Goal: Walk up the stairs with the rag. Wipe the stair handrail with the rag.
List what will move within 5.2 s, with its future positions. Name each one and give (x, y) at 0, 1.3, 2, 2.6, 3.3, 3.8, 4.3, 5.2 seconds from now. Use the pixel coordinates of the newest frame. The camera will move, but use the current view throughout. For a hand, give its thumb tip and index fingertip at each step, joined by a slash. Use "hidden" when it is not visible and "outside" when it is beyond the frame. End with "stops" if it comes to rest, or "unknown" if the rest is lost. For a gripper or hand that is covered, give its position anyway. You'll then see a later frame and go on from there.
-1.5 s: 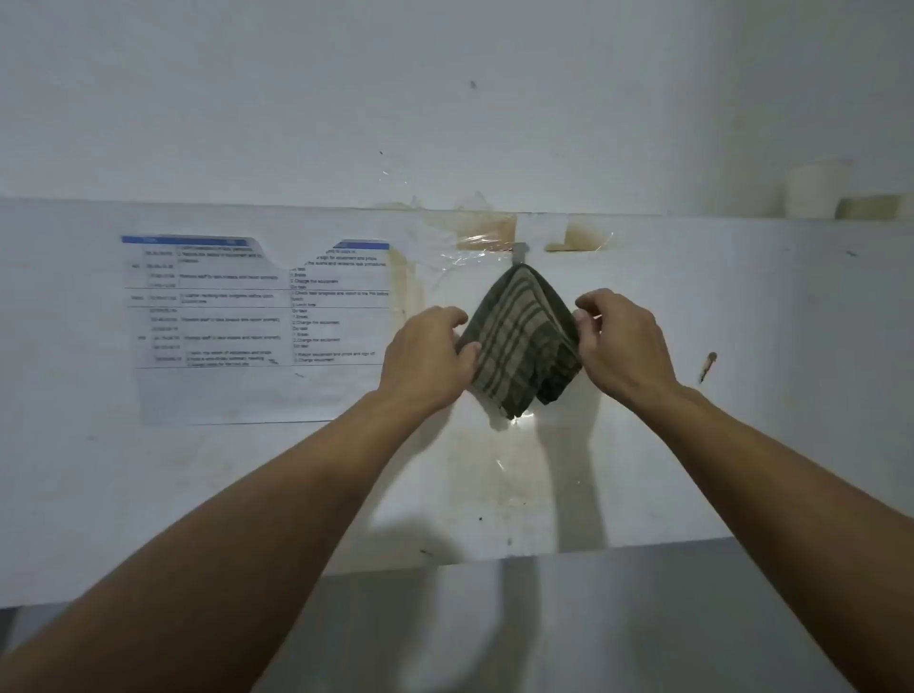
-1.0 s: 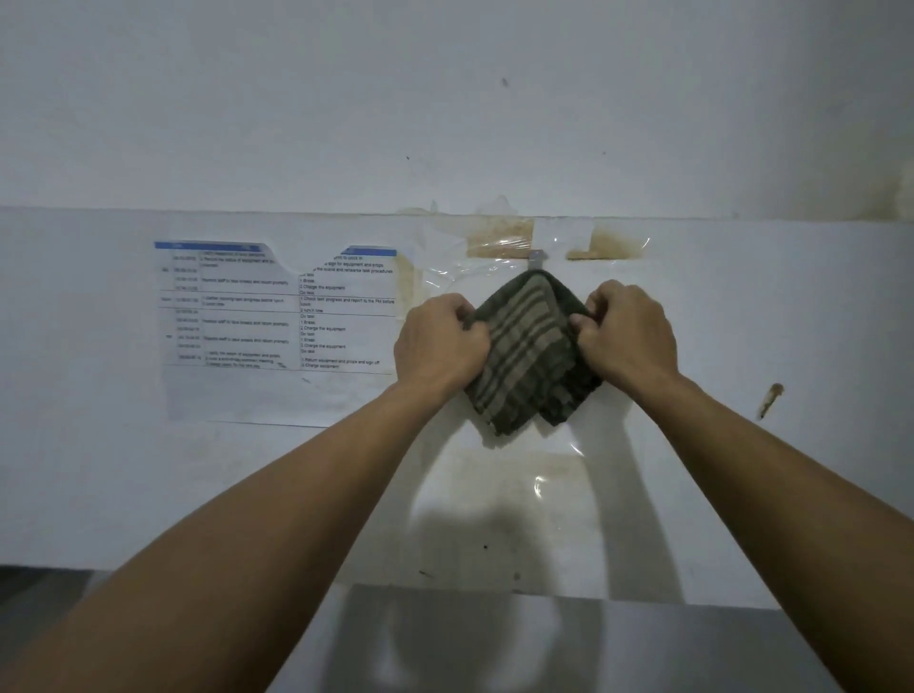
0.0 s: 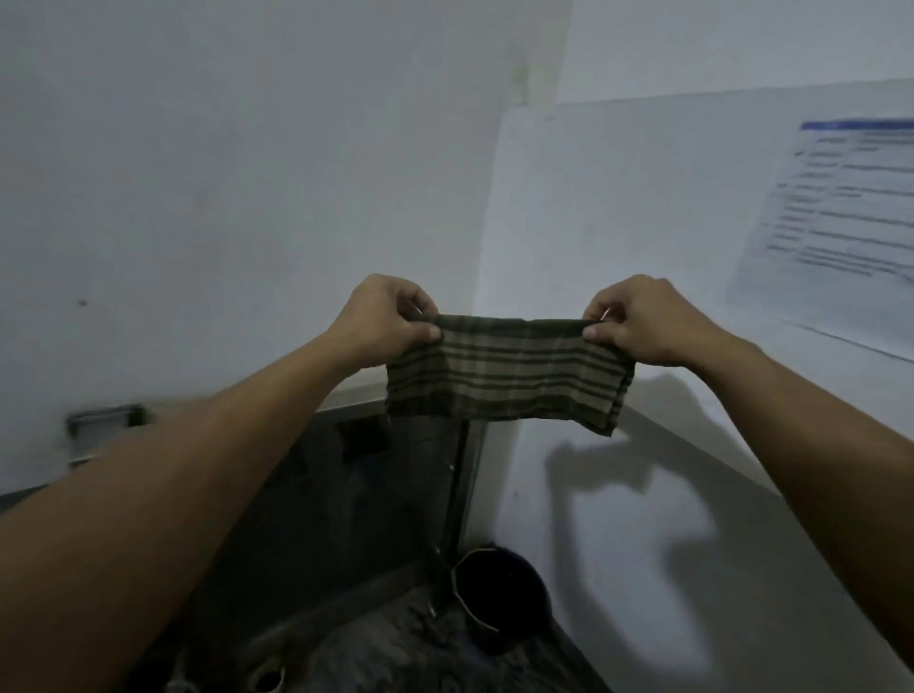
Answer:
green plaid rag: (510, 369) outside hidden hidden hidden hidden hidden hidden
right hand: (584, 334)/(584, 334) outside unknown

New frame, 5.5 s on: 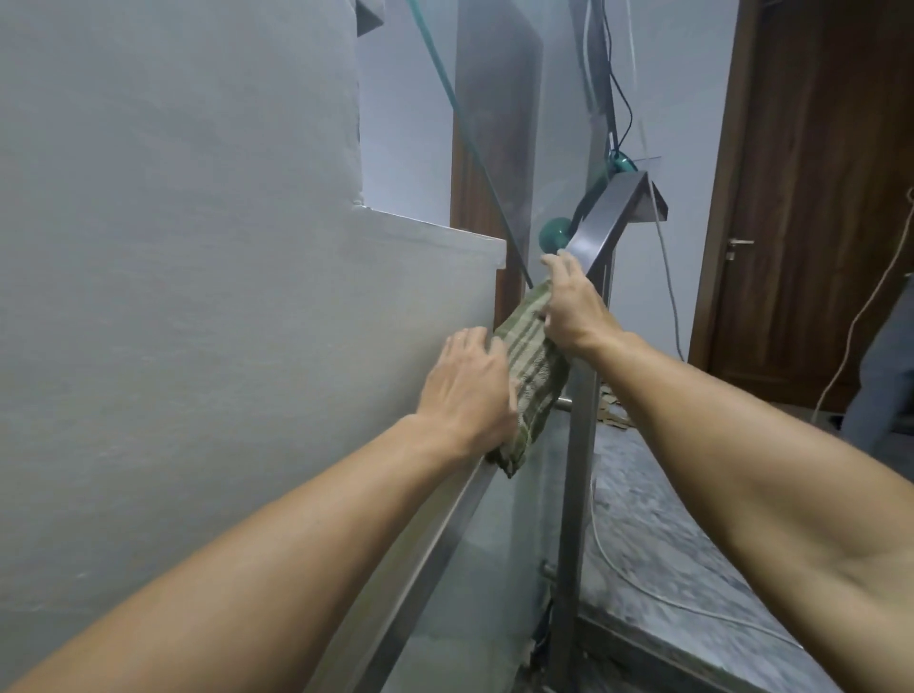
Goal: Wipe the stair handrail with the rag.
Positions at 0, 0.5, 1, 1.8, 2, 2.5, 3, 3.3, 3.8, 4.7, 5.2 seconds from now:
green plaid rag: (530, 369) (525, 365) (473, 455) outside outside hidden hidden hidden hidden hidden hidden
left hand: (513, 375)/(498, 352) (530, 401)/(499, 348) (468, 513)/(433, 445) outside outside unknown
right hand: (552, 310)/(541, 268) (544, 318)/(522, 307) (501, 383)/(468, 375) outside outside unknown

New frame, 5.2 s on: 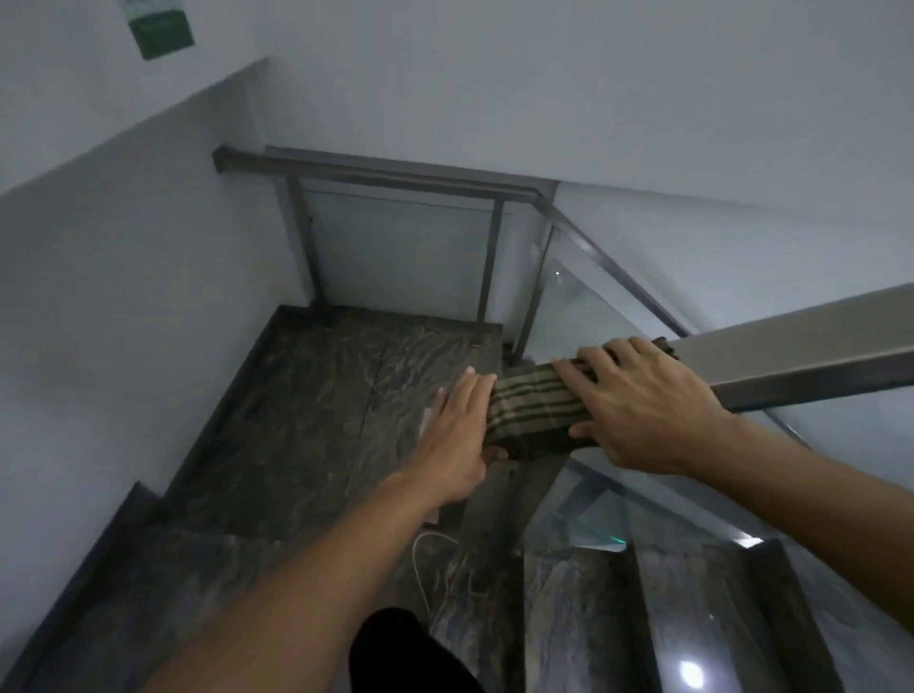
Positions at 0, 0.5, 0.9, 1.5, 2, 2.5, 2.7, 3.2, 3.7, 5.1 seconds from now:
green plaid rag: (540, 409) (524, 410) (479, 408) (454, 424) (430, 462) (421, 473) (421, 461) (425, 441) (444, 426) (489, 427)
left hand: (504, 447)/(491, 368) (476, 448)/(501, 384) (444, 432)/(480, 374) (438, 439)/(460, 383) (432, 441)/(447, 449) (422, 445)/(449, 464) (422, 437)/(449, 452) (408, 428)/(446, 427) (461, 423)/(490, 433) (504, 424)/(532, 430)
right hand: (561, 429)/(557, 353) (534, 420)/(550, 373) (490, 432)/(522, 382) (445, 465)/(472, 422) (408, 499)/(439, 472) (397, 488)/(433, 502) (397, 473)/(435, 489) (405, 461)/(429, 481) (419, 414)/(434, 438) (458, 408)/(483, 420)

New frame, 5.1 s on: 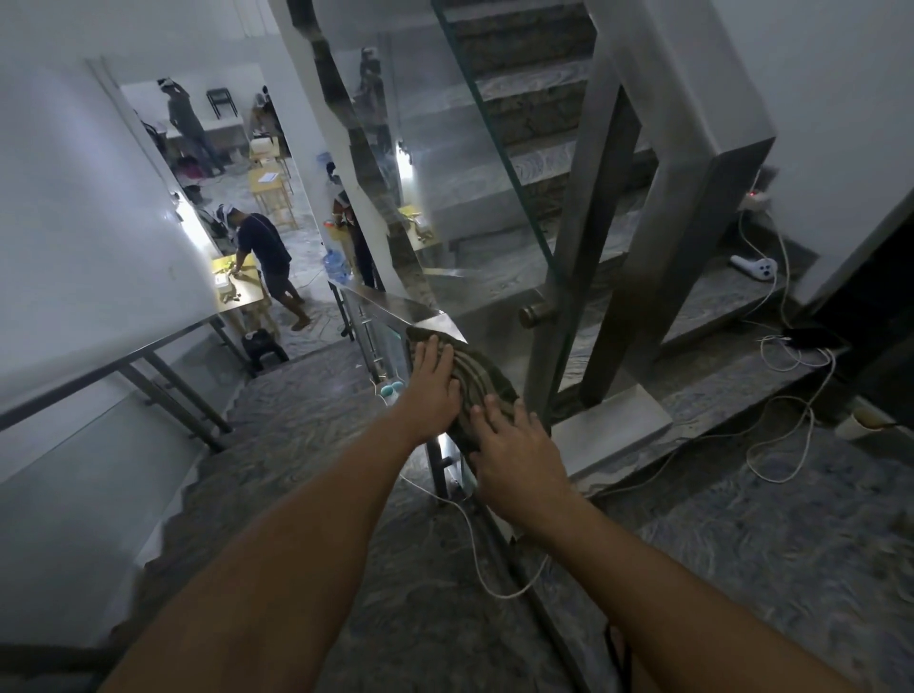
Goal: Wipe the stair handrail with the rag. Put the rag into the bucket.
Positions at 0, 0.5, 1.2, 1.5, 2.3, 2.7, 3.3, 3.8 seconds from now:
green plaid rag: (476, 389) (521, 459) (626, 528) (773, 539) outside outside outside outside
left hand: (455, 377)/(444, 342) (502, 451)/(482, 402) (606, 537)/(592, 523) (728, 558)/(713, 531) outside outside outside outside
right hand: (470, 451)/(475, 396) (553, 505)/(538, 456) (673, 546)/(647, 517) (855, 575)/(841, 539) outside outside outside outside

